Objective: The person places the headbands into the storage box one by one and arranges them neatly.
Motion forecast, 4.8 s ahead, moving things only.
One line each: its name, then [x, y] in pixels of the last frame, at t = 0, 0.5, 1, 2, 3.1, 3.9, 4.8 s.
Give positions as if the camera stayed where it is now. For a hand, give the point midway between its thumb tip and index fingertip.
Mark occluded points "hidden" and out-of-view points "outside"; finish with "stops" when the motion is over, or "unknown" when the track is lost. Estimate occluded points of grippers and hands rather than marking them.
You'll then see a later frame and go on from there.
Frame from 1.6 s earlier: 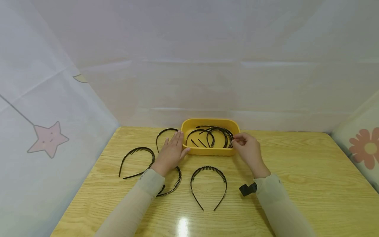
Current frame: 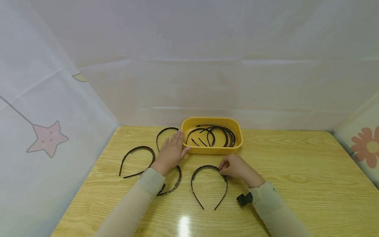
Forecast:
black toothed headband: [209, 184] [210, 185] [210, 187] [211, 173] [211, 152] [210, 129] [204, 128]
right hand: [216, 171] [215, 171] [215, 171] [219, 161] [222, 144] [223, 131] [215, 128]

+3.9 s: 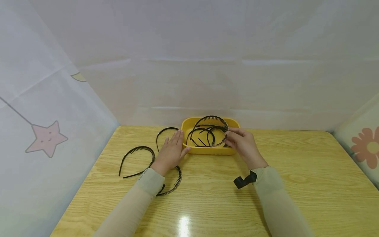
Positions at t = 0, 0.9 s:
right hand: [223, 131] [215, 129]

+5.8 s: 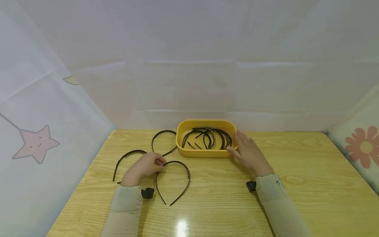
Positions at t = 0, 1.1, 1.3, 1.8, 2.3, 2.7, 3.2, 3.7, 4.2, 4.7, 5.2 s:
black toothed headband: [173, 180] [191, 162] [191, 155] [193, 144] [192, 134] [192, 130] [195, 132] [195, 135] [196, 137] hidden hidden
left hand: [160, 166] [172, 154] [171, 150] [173, 145] [172, 139] [173, 134] [176, 132] [178, 132] [174, 134] [156, 141] [147, 157]

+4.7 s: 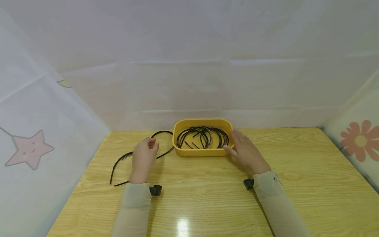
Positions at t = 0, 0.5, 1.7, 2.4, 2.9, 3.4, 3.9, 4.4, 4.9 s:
black toothed headband: [123, 167] [123, 167] [129, 160] [134, 149] [135, 139] [144, 130] [161, 128] [172, 128] [183, 131]
left hand: [153, 142] [143, 158] [138, 159] [129, 144] [124, 134] [130, 130] [143, 130] [153, 131] [165, 135]

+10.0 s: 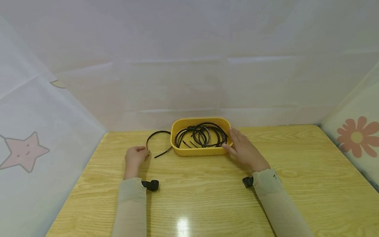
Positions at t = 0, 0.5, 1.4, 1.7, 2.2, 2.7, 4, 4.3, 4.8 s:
thin black headband: [159, 142] [159, 142] [151, 134] [149, 128] [158, 122] [170, 121] [190, 126] [193, 129] [196, 132]
left hand: [143, 149] [142, 149] [134, 143] [133, 139] [141, 134] [153, 133] [171, 135] [173, 135] [175, 136]

